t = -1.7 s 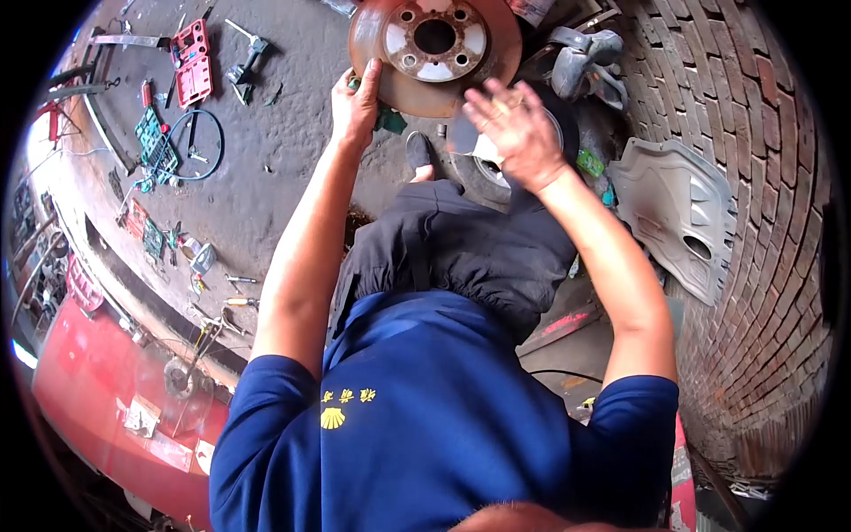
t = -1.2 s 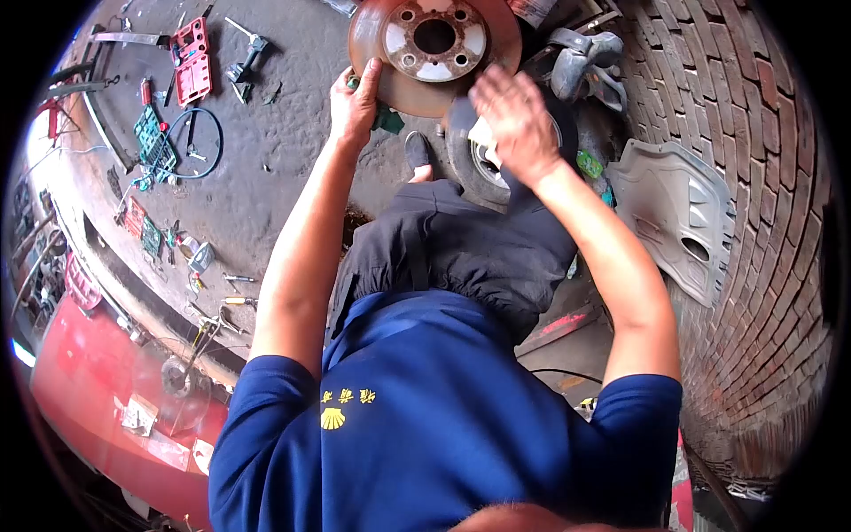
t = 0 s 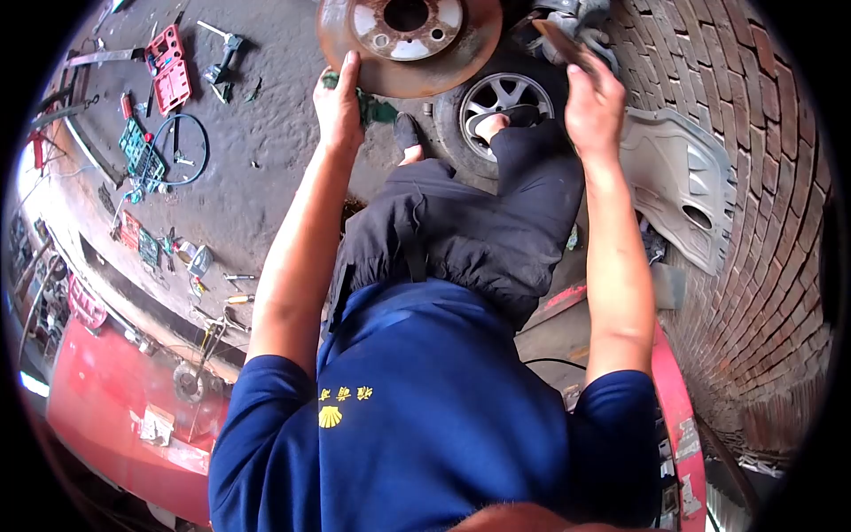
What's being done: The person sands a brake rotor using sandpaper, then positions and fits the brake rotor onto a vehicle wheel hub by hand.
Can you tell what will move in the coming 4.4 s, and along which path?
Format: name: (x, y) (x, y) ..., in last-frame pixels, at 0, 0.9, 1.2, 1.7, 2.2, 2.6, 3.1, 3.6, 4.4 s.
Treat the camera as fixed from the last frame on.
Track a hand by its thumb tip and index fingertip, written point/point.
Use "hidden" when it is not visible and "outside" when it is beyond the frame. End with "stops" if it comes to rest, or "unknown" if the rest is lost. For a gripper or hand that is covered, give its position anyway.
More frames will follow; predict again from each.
folded sandpaper sheet: (561, 44) (526, 184) (410, 213) (496, 111) (484, 94) (483, 102) (518, 61) (479, 101) (523, 141)
green rag: (375, 109) (413, 225) (389, 280) (386, 156) (402, 33) (404, 29) (407, 31) (407, 28) (419, 33)
left hand: (348, 53)/(360, 59) (420, 191)/(417, 166) (400, 214)/(411, 205) (407, 129)/(394, 114) (426, 11)/outside (428, 5)/outside (427, 4)/outside (426, 2)/outside (438, 63)/outside
right hand: (574, 66)/(566, 46) (513, 201)/(515, 171) (482, 191)/(493, 145) (497, 105)/(498, 109) (468, 63)/(495, 92) (465, 73)/(481, 95) (500, 34)/(514, 71) (459, 70)/(474, 93) (522, 116)/(535, 133)

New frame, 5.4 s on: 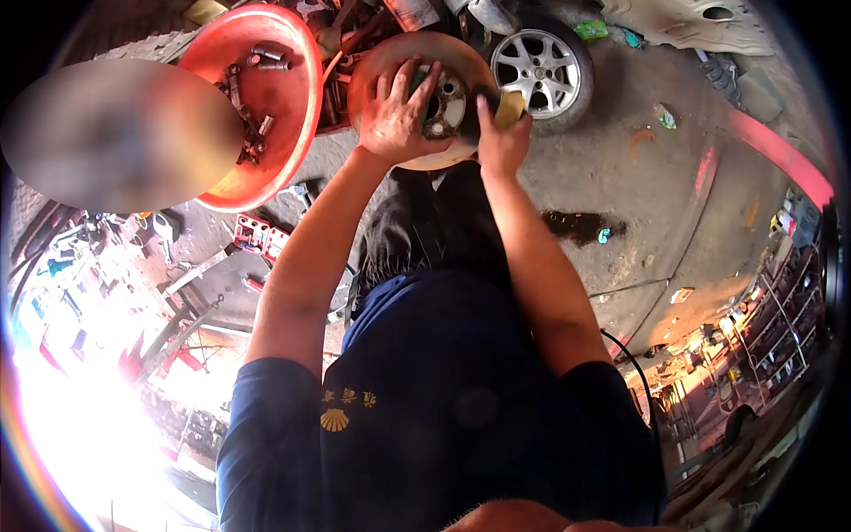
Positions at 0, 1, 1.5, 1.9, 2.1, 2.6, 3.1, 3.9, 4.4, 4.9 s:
folded sandpaper sheet: (500, 109) (524, 97) (487, 54) (494, 113) (497, 101) (503, 71) (512, 83) (503, 100) (494, 77) (495, 88)
left hand: (451, 136)/(441, 60) (447, 141)/(442, 67) (450, 152)/(444, 78) (446, 146)/(436, 75) (447, 141)/(441, 82) (450, 134)/(438, 67) (453, 133)/(441, 65) (450, 132)/(439, 66) (455, 130)/(444, 64) (456, 130)/(447, 66)
right hand: (477, 98)/(518, 106) (479, 100)/(519, 96) (463, 62)/(469, 38) (483, 137)/(482, 107) (474, 102)/(473, 77) (477, 113)/(471, 84) (485, 127)/(478, 96) (490, 143)/(478, 113) (488, 113)/(477, 85) (476, 119)/(474, 88)

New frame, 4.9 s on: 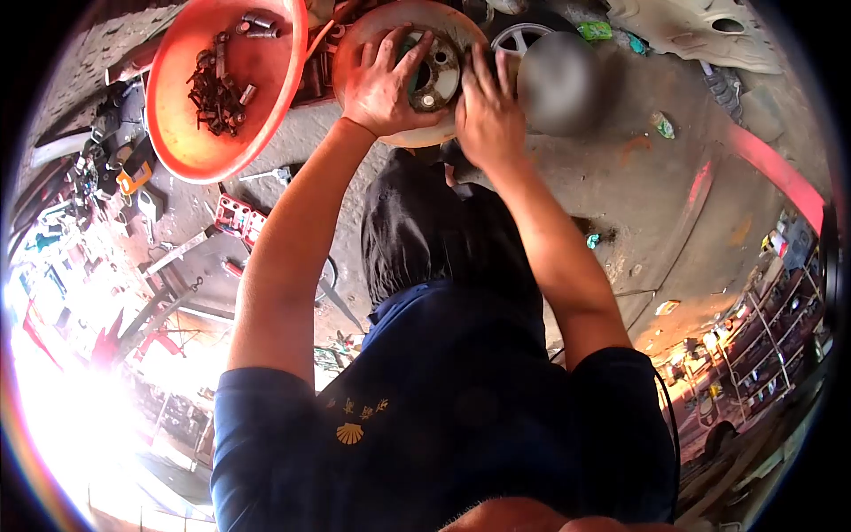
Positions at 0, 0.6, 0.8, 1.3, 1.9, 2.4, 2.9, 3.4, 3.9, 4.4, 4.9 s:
folded sandpaper sheet: (489, 64) (492, 82) (472, 138) (498, 107) (515, 91) (516, 82) (491, 22) (505, 60) (487, 131) (502, 91) (465, 144)
left hand: (443, 105)/(437, 34) (428, 81)/(434, 35) stops
right hand: (466, 96)/(466, 63) (454, 107)/(471, 74) (424, 157)/(438, 122) (451, 130)/(461, 98) (465, 120)/(478, 81) (473, 115)/(484, 72) (466, 58)/(457, 24) (477, 93)/(470, 59) (447, 147)/(462, 114) (445, 105)/(486, 78) (404, 153)/(456, 118)

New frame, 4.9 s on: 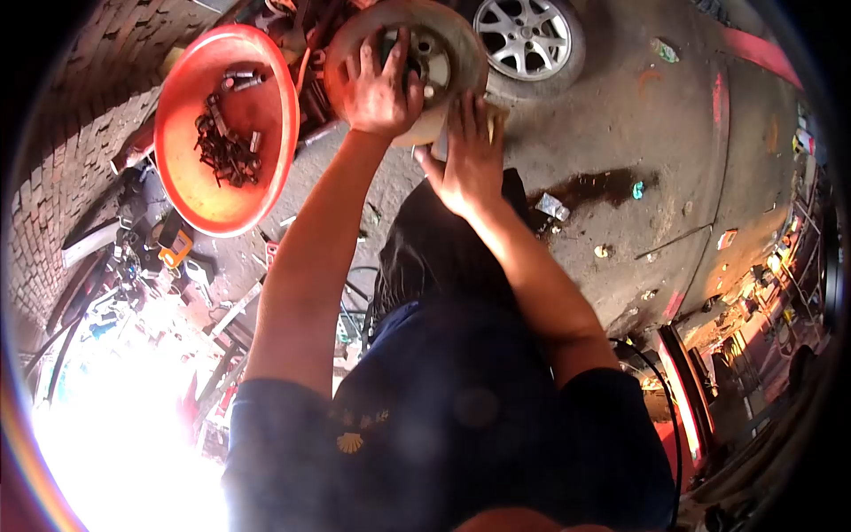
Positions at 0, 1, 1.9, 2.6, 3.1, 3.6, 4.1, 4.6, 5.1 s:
rusty brake rotor: (407, 70) (400, 74) (400, 74) (399, 72) (620, 126) (710, 216) (785, 253) (815, 308) hidden
folded sandpaper sheet: (481, 125) (487, 110) (563, 87) (229, 170) hidden hidden hidden hidden hidden
green rag: hidden (379, 214) (354, 250) (356, 269) (354, 268) (705, 252) hidden hidden hidden
left hand: (416, 75)/(410, 29) (356, 194)/(364, 178) (334, 233)/(343, 219) (341, 252)/(348, 235) (343, 247)/(353, 231) (705, 277)/(712, 231) (801, 269)/(793, 252) unknown
right hand: (422, 150)/(460, 100) (447, 163)/(436, 121) (571, 103)/(575, 81) (375, 114)/(358, 72) (672, 162)/(653, 140) (733, 231)/(728, 220) (784, 299)/(780, 293) (793, 353)/(793, 335) unknown

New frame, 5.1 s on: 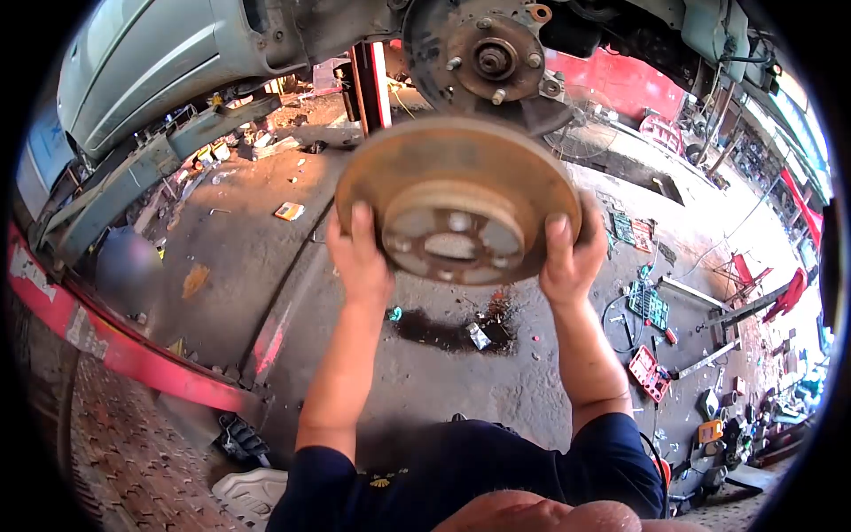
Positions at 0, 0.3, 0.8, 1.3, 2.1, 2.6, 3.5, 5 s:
rusty brake rotor: (457, 206) (488, 156) (504, 196) (494, 245) (494, 66) (500, 64) (497, 60) (488, 70)
green rag: hidden hidden hidden (369, 277) hidden hidden hidden (385, 433)
left hand: (352, 202)/(359, 178) (386, 118)/(393, 113) (435, 111)/(429, 122) (421, 264)/(372, 224) (516, 129)/(425, 33) (520, 126)/(437, 30) (509, 103)/(448, 27) (419, 387)/(453, 436)
right hand: (553, 218)/(555, 188) (597, 138)/(575, 129) (603, 194)/(582, 174) (588, 262)/(569, 240) (591, 67)/(574, 62) (590, 68)/(579, 67) (563, 36)/(581, 38) (382, 344)/(371, 387)

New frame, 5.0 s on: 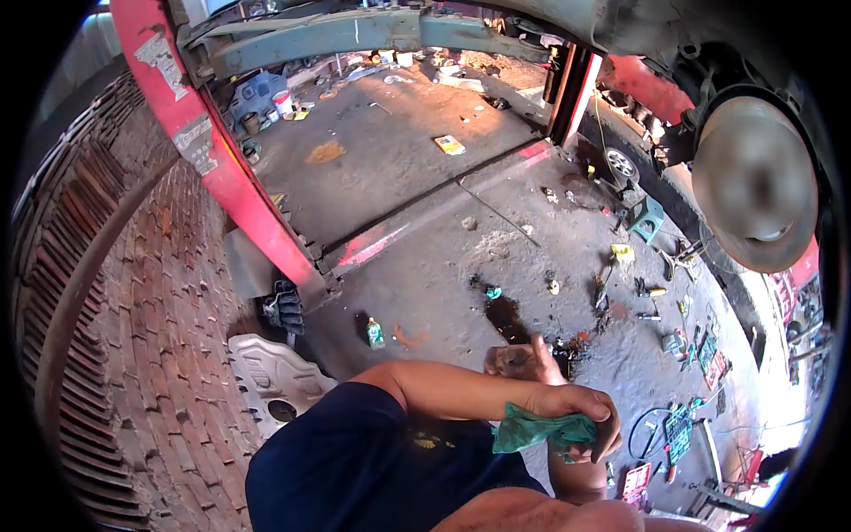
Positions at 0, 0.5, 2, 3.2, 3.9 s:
gray brake caliper: (674, 144) (674, 144) (674, 144) (663, 147) (729, 191)
left hand: (603, 408)/(589, 458) (581, 397)/(558, 477) (742, 260)/(784, 183) (749, 237)/(795, 162) (748, 226)/(798, 174)
right hand: (548, 340)/(510, 369) (569, 383)/(524, 397) (632, 515)/(638, 520) (732, 239)/(764, 205) (807, 274)/(795, 237)

